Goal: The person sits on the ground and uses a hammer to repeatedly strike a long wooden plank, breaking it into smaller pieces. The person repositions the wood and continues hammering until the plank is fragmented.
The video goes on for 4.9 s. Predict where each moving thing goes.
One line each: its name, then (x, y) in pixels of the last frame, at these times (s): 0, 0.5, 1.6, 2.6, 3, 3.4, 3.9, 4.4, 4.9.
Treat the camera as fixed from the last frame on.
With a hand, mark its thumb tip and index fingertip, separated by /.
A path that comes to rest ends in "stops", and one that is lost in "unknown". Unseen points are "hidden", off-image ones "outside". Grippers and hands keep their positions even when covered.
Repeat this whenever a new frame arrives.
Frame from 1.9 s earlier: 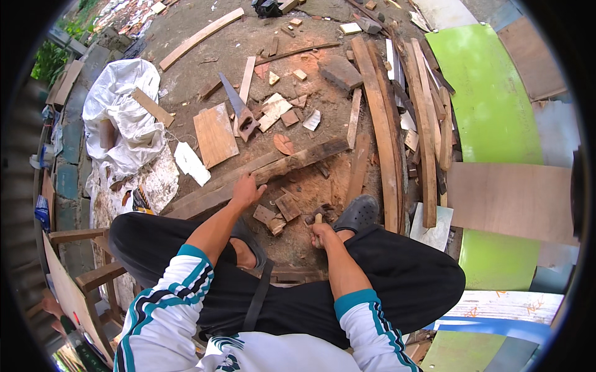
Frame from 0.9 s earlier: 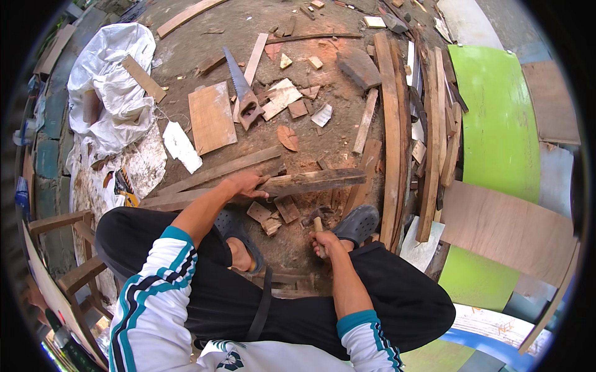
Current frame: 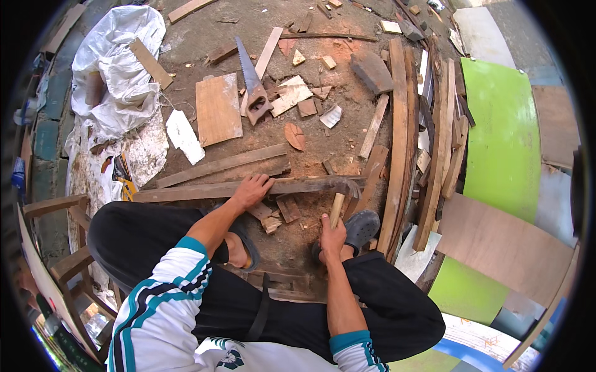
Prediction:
claw hammer with wooden handle: (338, 204) (335, 178) (328, 151) (334, 207) (304, 195) (283, 204) (286, 205) (288, 209) (288, 213)
long weathered wooden plank: (253, 188) (250, 172) (249, 179) (249, 211) (221, 152) (231, 159) (232, 161) (227, 154) (229, 155)
left hand: (263, 191)/(272, 179) (261, 176)/(265, 159) (263, 184)/(270, 165) (255, 213)/(266, 203) (235, 164)/(243, 157) (254, 195)/(240, 185) (238, 158)/(216, 145) (239, 154)/(219, 142) (238, 141)/(216, 126)
right hand: (325, 216)/(326, 222) (323, 191)/(327, 198) (328, 163)/(335, 157) (339, 237)/(355, 222) (293, 228)/(308, 221) (269, 220)/(283, 222) (285, 222)/(295, 214) (285, 223)/(291, 219) (288, 227)/(293, 225)

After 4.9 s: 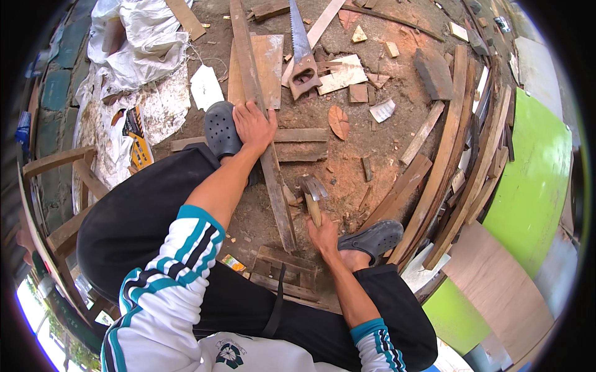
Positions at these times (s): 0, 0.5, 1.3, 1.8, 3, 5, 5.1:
claw hammer with wooden handle: (313, 204) (316, 199) (316, 195) (302, 207) (305, 197) (332, 189) (340, 187)
long weathered wooden plank: (261, 128) (261, 127) (261, 126) (262, 126) (262, 121) (279, 131) (283, 134)
left hand: (274, 114)/(251, 92) (274, 110)/(255, 84) (279, 103)/(257, 78) (272, 89)/(260, 81) (264, 85)/(261, 67) (297, 216)/(284, 196) (298, 221)/(288, 200)
right hand: (310, 220)/(315, 217) (307, 216)/(312, 212) (315, 217)/(321, 211) (302, 226)/(308, 222) (293, 216)/(300, 213) (319, 205)/(322, 209) (326, 202)/(329, 206)

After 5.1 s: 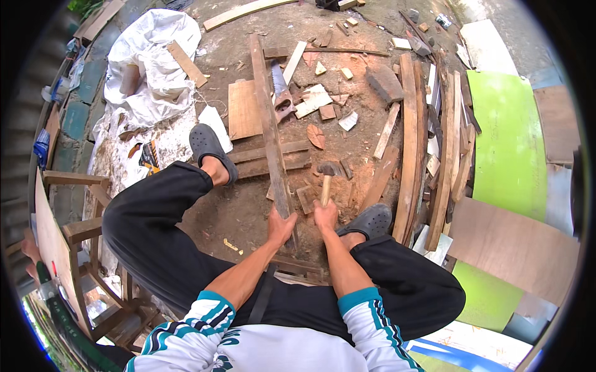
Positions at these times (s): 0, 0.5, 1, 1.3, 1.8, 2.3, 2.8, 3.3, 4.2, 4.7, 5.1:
claw hammer with wooden handle: (326, 185) (335, 192) (336, 199) (324, 189) (301, 173) (305, 173) (302, 176) (306, 173) stops
long weathered wooden plank: (273, 144) (311, 129) (327, 118) stops
left hand: (295, 213)/(284, 199) (288, 209)/(280, 184) (268, 171)/(261, 155) (265, 164)/(262, 147) (273, 165)/(264, 147) stops
right hand: (317, 200)/(321, 205) (323, 207)/(329, 210) (324, 212)/(330, 215) (316, 204)/(323, 209) (303, 188)/(309, 188) (306, 184)/(312, 184) (306, 188)/(311, 188) (311, 189)/(316, 188) (307, 186)/(312, 185) (308, 190)/(312, 186) (308, 185)/(312, 183)

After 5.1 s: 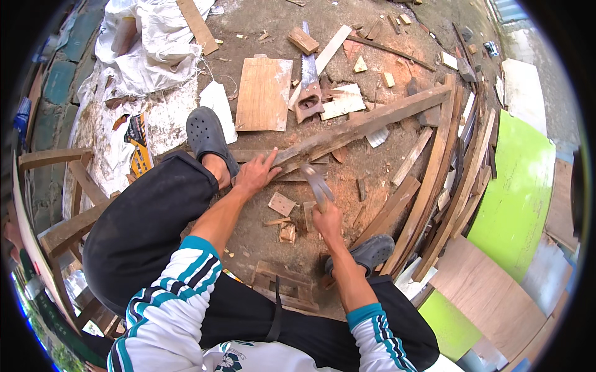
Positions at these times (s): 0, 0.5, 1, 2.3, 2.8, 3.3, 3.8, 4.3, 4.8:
claw hammer with wooden handle: (319, 192) (315, 187) (325, 197) (334, 214) (329, 217) (335, 210) (326, 190) (326, 192) (336, 156)
long weathered wooden plank: (352, 130) (352, 129) (349, 133) (356, 144) (360, 147) (354, 124) (346, 130) (344, 128) (342, 126)
left hand: (278, 169)/(275, 147) (279, 168)/(276, 146) (278, 170)/(275, 148) (294, 173)/(294, 187) (298, 178)/(285, 182) (282, 161)/(264, 153) (286, 166)/(270, 156) (281, 160)/(269, 146) (281, 169)/(274, 141)
right hand: (317, 204)/(321, 201) (320, 210)/(324, 204) (324, 214)/(328, 211) (324, 224)/(327, 236) (320, 225)/(321, 238) (327, 223)/(330, 231) (317, 201)/(322, 199) (318, 203)/(322, 203) (325, 177)/(329, 177)

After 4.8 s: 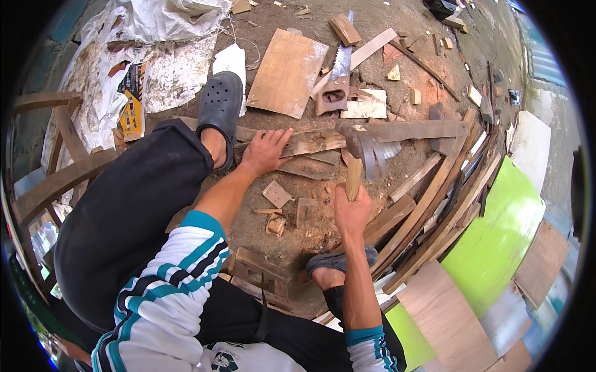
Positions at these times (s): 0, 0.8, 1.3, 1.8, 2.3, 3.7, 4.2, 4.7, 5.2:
claw hammer with wooden handle: (357, 167) (336, 229) (348, 228) (352, 227) (342, 211) (393, 200) (365, 160) (348, 187) (384, 179)
long weathered wooden plank: (365, 135) (386, 143) (389, 158) (385, 150) (383, 150) (356, 184) (344, 173) (305, 225) (310, 175)
left hand: (288, 159)/(290, 128) (299, 178)/(296, 149) (304, 209)/(302, 184) (293, 191)/(297, 173) (289, 188)/(285, 165) (217, 162)/(237, 123) (103, 132)/(130, 64) unknown
right hand: (340, 186)/(342, 186) (322, 240)/(321, 245) (331, 239)/(328, 244) (336, 234)/(332, 240) (326, 220)/(322, 228) (367, 206)/(391, 202) (355, 189)/(375, 171) (319, 228)/(346, 206) (343, 186)/(349, 173)

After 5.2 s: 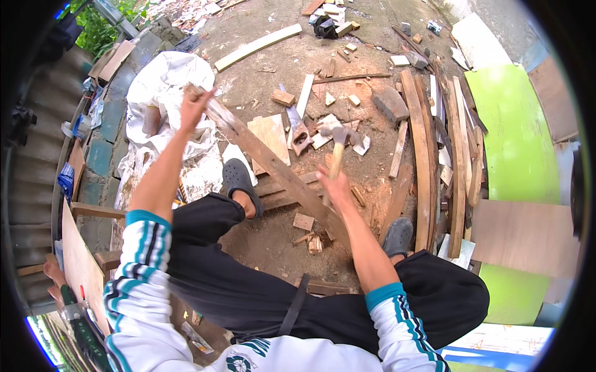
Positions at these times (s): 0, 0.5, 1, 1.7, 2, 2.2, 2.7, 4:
claw hammer with wooden handle: (338, 153) (331, 194) (327, 206) (353, 214) (351, 213) (355, 214) (344, 217) (345, 194)
long weathered wooden plank: (289, 179) (293, 165) (294, 178) (312, 214) (321, 212) (329, 224) (327, 217) (335, 212)
left hand: (212, 94)/(192, 91) (297, 164)/(266, 169) (299, 165)/(268, 162) (327, 220)/(301, 216) (345, 243)/(319, 237) (336, 226)/(309, 221) (318, 174)/(291, 161) (323, 161)/(303, 157)
right hand: (314, 174)/(318, 168) (327, 208)/(339, 200) (320, 224)/(330, 220) (338, 225)/(346, 233) (341, 224)/(349, 231) (344, 226)/(351, 232) (332, 231)/(342, 232) (347, 207)/(350, 210)

